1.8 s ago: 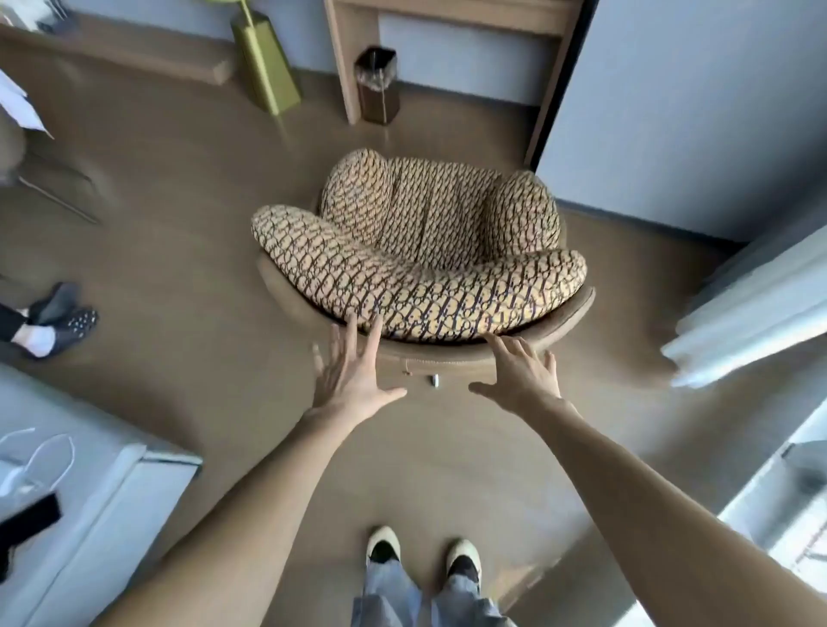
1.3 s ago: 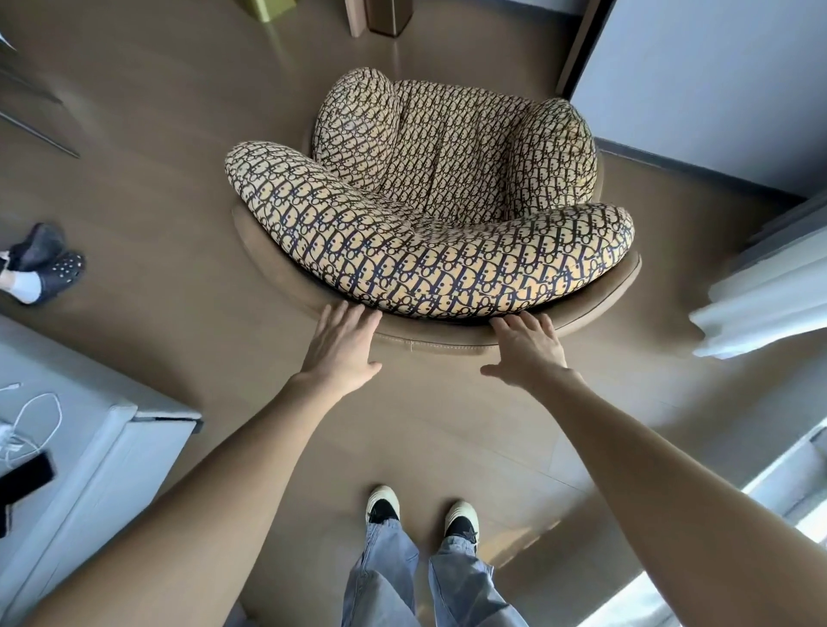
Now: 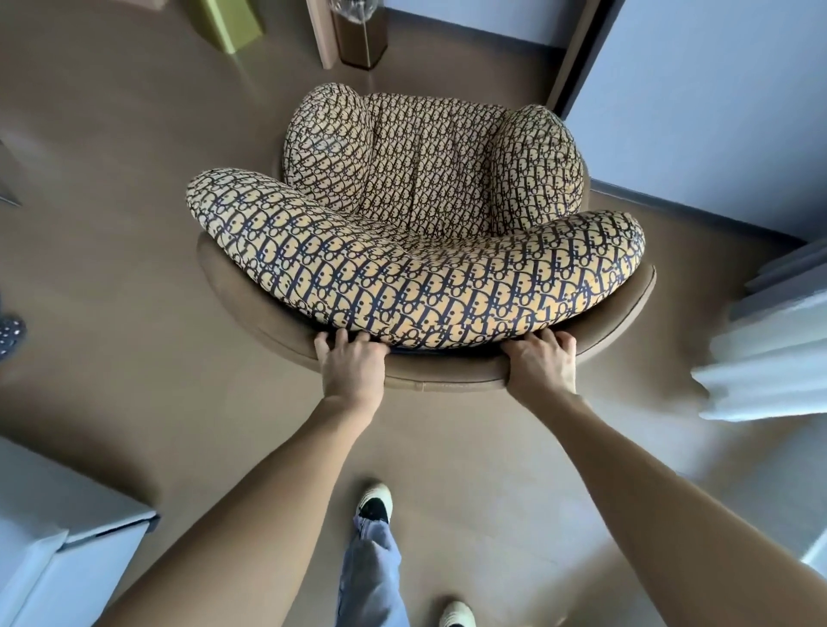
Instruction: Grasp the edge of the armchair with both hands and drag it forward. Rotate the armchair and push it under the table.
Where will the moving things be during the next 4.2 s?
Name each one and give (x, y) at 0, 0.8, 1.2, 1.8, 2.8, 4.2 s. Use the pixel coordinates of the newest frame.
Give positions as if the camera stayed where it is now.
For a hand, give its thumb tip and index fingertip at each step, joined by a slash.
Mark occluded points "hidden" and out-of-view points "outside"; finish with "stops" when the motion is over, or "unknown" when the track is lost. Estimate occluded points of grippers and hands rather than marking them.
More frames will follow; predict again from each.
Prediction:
patterned armchair: (426, 239) (430, 136) (434, 105) (440, 82) (443, 99) (443, 99)
left hand: (368, 357)/(383, 350) (363, 190)/(379, 190) (371, 135)/(383, 141) (373, 100)/(386, 104) (267, 57)/(293, 28) outside
right hand: (515, 366)/(505, 355) (492, 205)/(484, 206) (492, 152)/(483, 150) (490, 118)/(482, 116) (359, 92)/(351, 68) outside

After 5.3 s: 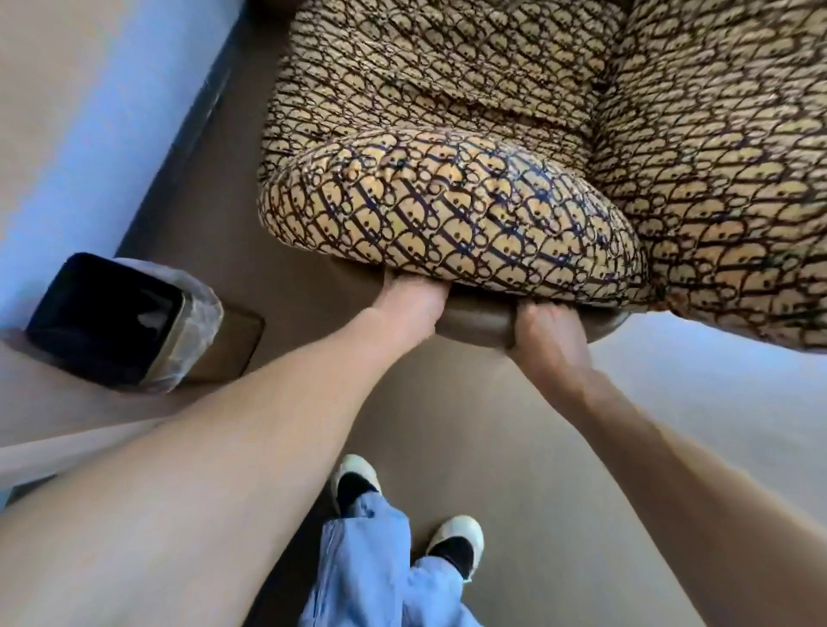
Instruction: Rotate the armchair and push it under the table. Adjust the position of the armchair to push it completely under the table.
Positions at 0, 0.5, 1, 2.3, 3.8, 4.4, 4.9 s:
patterned armchair: (556, 155) (565, 147) (555, 168) (650, 116) (730, 82) outside outside
left hand: (423, 319)/(434, 285) (421, 329)/(421, 319) (385, 344)/(398, 326) outside outside outside outside
right hand: (521, 341)/(522, 334) (524, 344)/(513, 344) (494, 369)/(484, 368) outside outside outside outside

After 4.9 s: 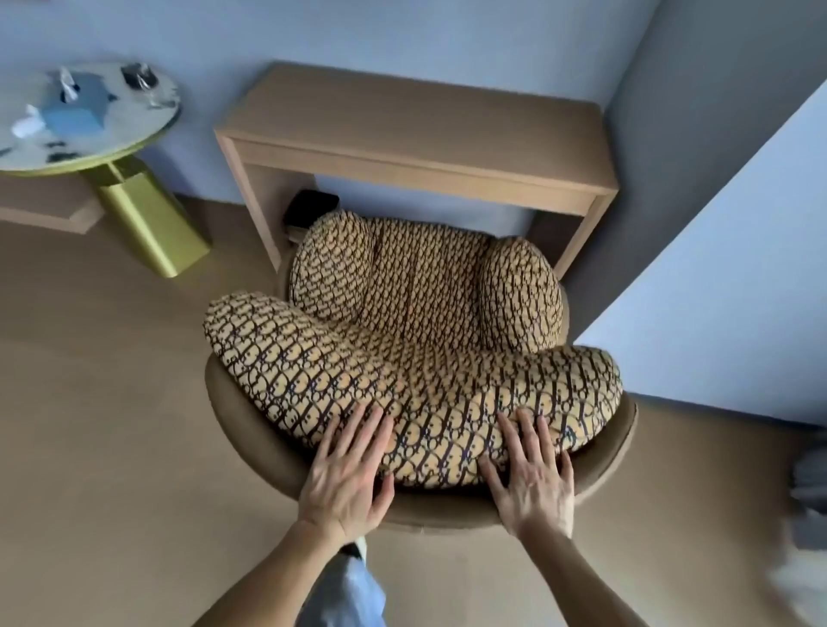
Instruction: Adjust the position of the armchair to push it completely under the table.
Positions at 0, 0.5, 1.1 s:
patterned armchair: (420, 359) (427, 293) (420, 281)
left hand: (389, 478)/(388, 418) (400, 373)/(397, 329) (405, 365)/(385, 322)
right hand: (487, 457)/(512, 412) (483, 358)/(502, 324) (474, 353)/(496, 320)

